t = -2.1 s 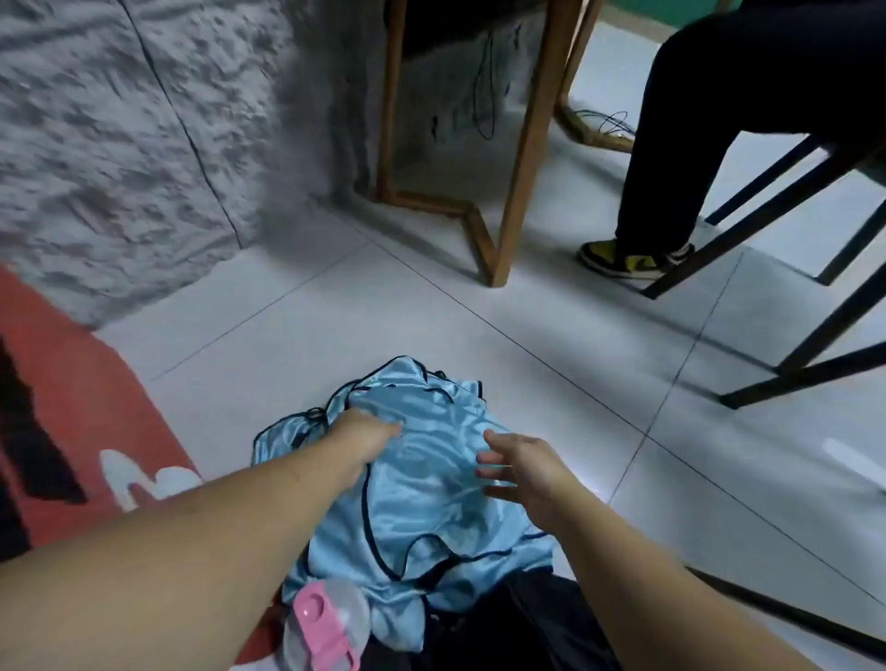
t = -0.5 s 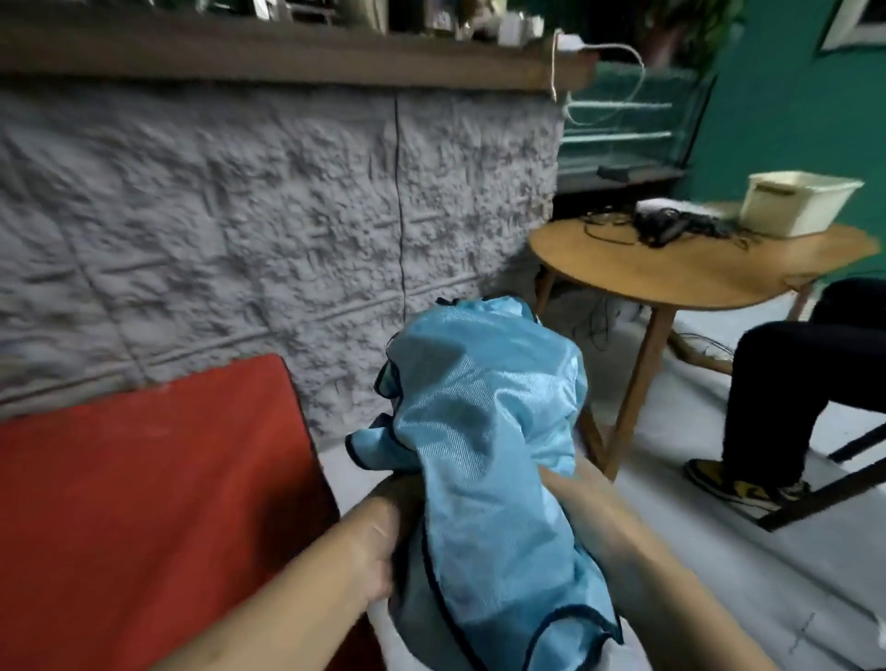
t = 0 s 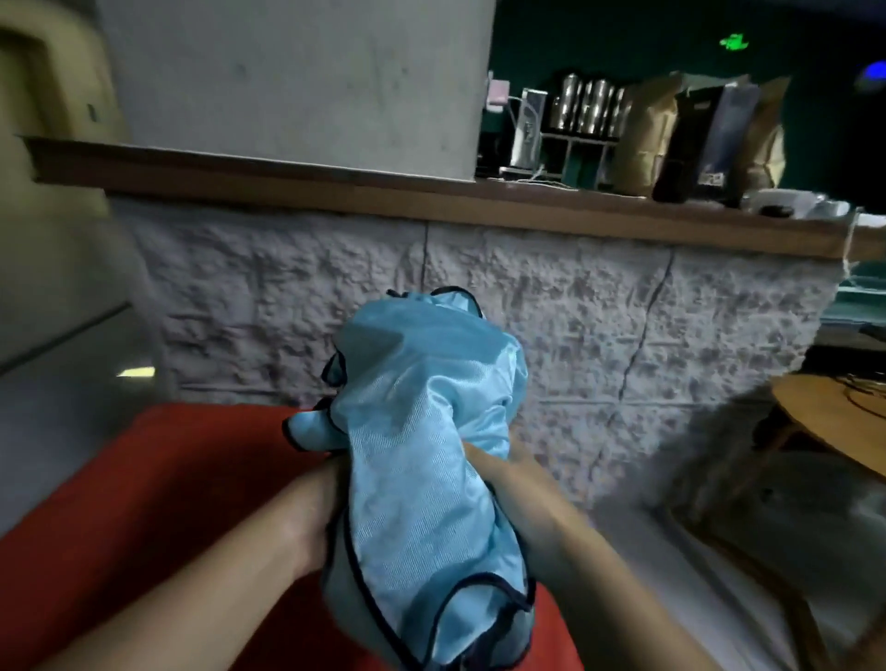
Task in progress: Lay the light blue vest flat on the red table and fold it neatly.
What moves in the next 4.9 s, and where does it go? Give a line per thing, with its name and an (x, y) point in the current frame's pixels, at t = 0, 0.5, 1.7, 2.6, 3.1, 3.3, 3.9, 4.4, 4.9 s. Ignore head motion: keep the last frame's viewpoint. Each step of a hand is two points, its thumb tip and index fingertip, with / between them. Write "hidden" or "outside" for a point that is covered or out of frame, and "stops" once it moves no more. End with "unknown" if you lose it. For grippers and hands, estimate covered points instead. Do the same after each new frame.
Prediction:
light blue vest with black trim: hidden hidden (293, 526) (365, 648) outside outside (320, 631) outside outside
bundle of light blue vests: (422, 470) (193, 495) (144, 537) stops
right hand: (444, 453)/(442, 425) (200, 463)/(221, 456) (312, 462)/(318, 469) (458, 314)/(457, 385) (447, 280)/(434, 324) (379, 353)/(352, 430) (437, 639)/(443, 644) (483, 384)/(456, 321) (691, 246)/(596, 81)

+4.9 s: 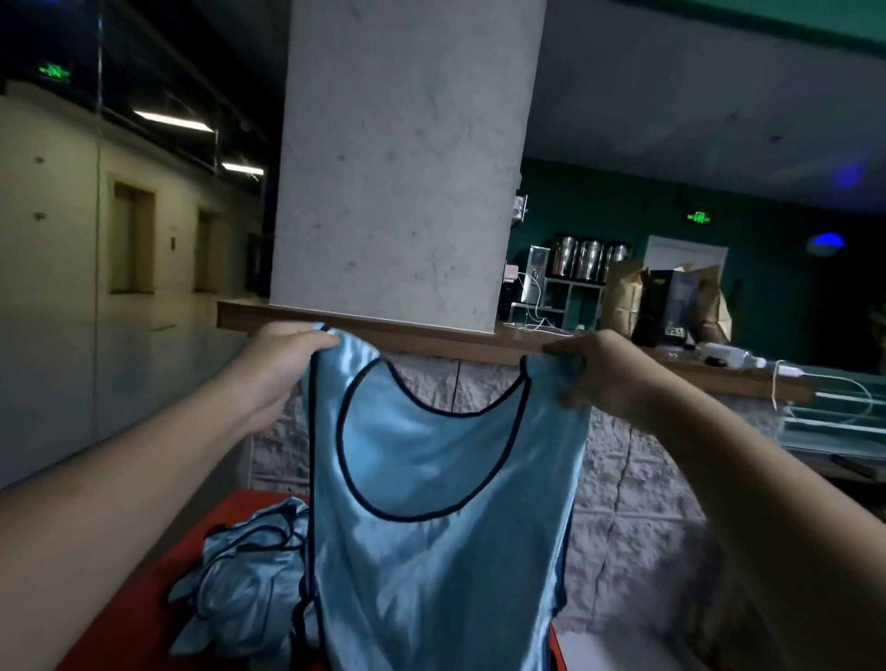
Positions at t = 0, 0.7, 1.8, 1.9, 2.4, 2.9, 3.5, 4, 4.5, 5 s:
light blue vest with black trim: (436, 553) (444, 572) (441, 633) (443, 633) (447, 602) (469, 532) (456, 586) (451, 638) (445, 662) (458, 663)
left hand: (339, 343)/(347, 346) (349, 382)/(354, 361) (388, 499)/(379, 511) (395, 508)/(381, 514) (394, 490)/(367, 507) (401, 296)/(396, 317) (421, 454)/(415, 458) (398, 579)/(403, 573) outside/(381, 655) outside/(435, 638)
right hand: (567, 407)/(541, 355) (565, 382)/(559, 372) (517, 530)/(523, 533) (516, 534)/(520, 537) (547, 529)/(543, 523) (598, 335)/(594, 341) (507, 460)/(504, 451) (487, 562)/(487, 547) outside/(494, 654) outside/(511, 651)

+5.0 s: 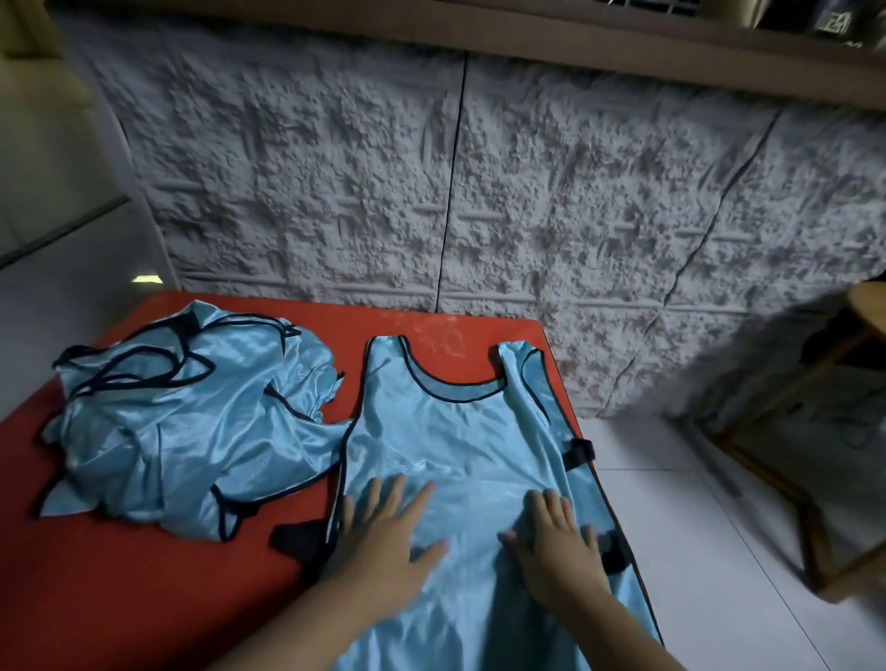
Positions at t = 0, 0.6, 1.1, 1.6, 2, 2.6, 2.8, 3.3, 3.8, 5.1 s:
light blue vest with black trim: (464, 505) (465, 550) (482, 552) (478, 549) (452, 573) (451, 530) (452, 523) (455, 522) (457, 491) (458, 481)
left hand: (447, 538)/(432, 478) (354, 636)/(330, 625) (376, 643)/(390, 628) (378, 646)/(370, 601) (287, 637)/(299, 627) (386, 646)/(398, 583) (386, 648)/(403, 571) (379, 602)/(407, 559) (432, 540)/(442, 483) (405, 340)/(388, 323)
right hand: (508, 527)/(534, 482) (552, 608)/(582, 625) (597, 632)/(594, 593) (624, 649)/(664, 648) outside (550, 520)/(554, 525) (566, 511)/(570, 521) (595, 490)/(603, 477) (537, 398)/(539, 398) (544, 355)/(561, 360)

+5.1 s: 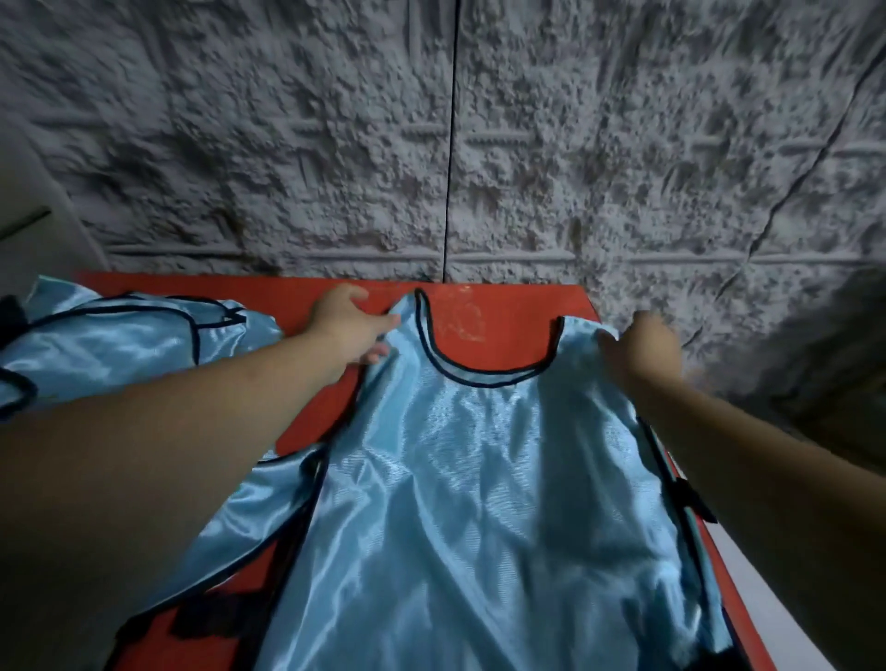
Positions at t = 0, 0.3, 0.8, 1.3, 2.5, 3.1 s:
light blue vest with black trim: (485, 526) (469, 539) (468, 584) (468, 576) (400, 591) (414, 553)
bundle of light blue vests: (125, 380) (54, 446) outside stops
left hand: (397, 321)/(371, 298) (296, 473)/(299, 437) (323, 479)/(297, 507) (323, 475)/(339, 462) (384, 545)/(371, 448) (365, 402)/(356, 358)
right hand: (601, 333)/(625, 339) (448, 519)/(478, 432) (534, 502)/(558, 457) (618, 506)/(629, 484) (467, 483)/(511, 444) (515, 422)/(528, 385)

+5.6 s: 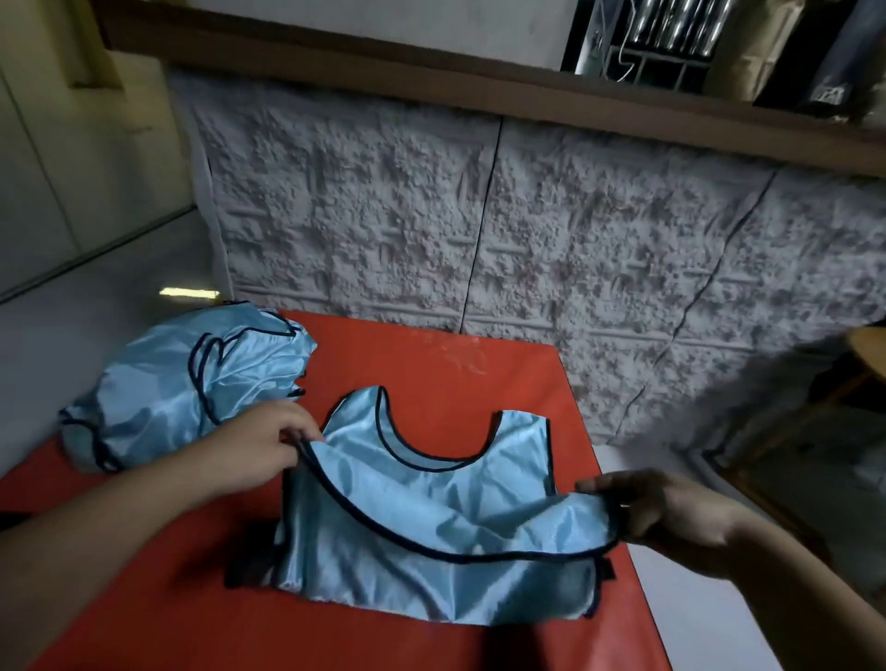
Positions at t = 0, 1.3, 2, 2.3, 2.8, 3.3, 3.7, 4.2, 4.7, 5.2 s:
light blue vest with black trim: (443, 526) (449, 480) (442, 477) (435, 484) (406, 521) (403, 514) (389, 521) (415, 518) (402, 534) (394, 529)
left hand: (299, 465)/(331, 449) (414, 481)/(408, 438) (415, 494)/(412, 452) (424, 551)/(442, 500) (321, 517)/(291, 476) (343, 518)/(329, 483) (311, 531)/(304, 503) (329, 491)/(325, 466) (322, 577)/(292, 477) outside/(379, 638)
right hand: (662, 600)/(594, 549) (526, 468)/(539, 445) (554, 511)/(584, 510) (548, 546)/(583, 532) (514, 505)/(527, 492) (462, 468)/(470, 462) (446, 470)/(457, 479) (484, 472)/(503, 459) (526, 587)/(540, 585) (528, 553)/(529, 523)

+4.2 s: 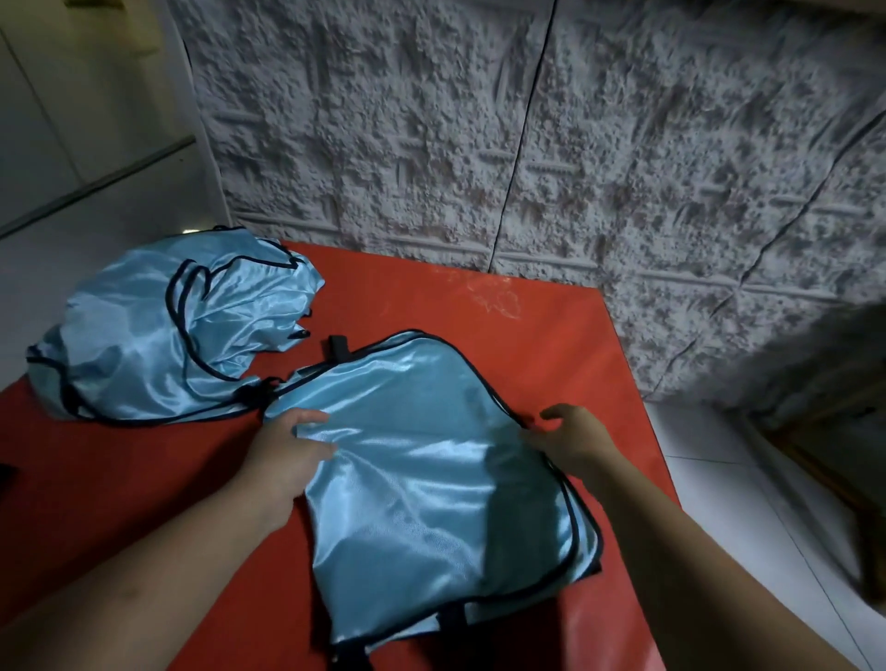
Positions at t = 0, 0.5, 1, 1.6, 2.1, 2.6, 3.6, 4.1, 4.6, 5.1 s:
light blue vest with black trim: (436, 484) (421, 505) (411, 501) (449, 535) (462, 532) (464, 496) (433, 445) (449, 456) (463, 491) (466, 488)
left hand: (335, 451)/(331, 422) (326, 551)/(289, 434) outside/(393, 627) (394, 665)/(389, 670) (345, 515)/(360, 495) (356, 434)/(367, 417) (372, 420)/(382, 399) (370, 441)/(373, 431) (366, 557)/(412, 540) (352, 557)/(425, 540)
right hand: (519, 434)/(542, 419) (569, 573)/(588, 573) (575, 535)/(576, 499) (662, 645)/(657, 643) (631, 608)/(613, 577) (551, 422)/(564, 430) (343, 552)/(342, 522) (422, 572)/(420, 567) (545, 570)/(508, 548) (542, 558)/(526, 560)

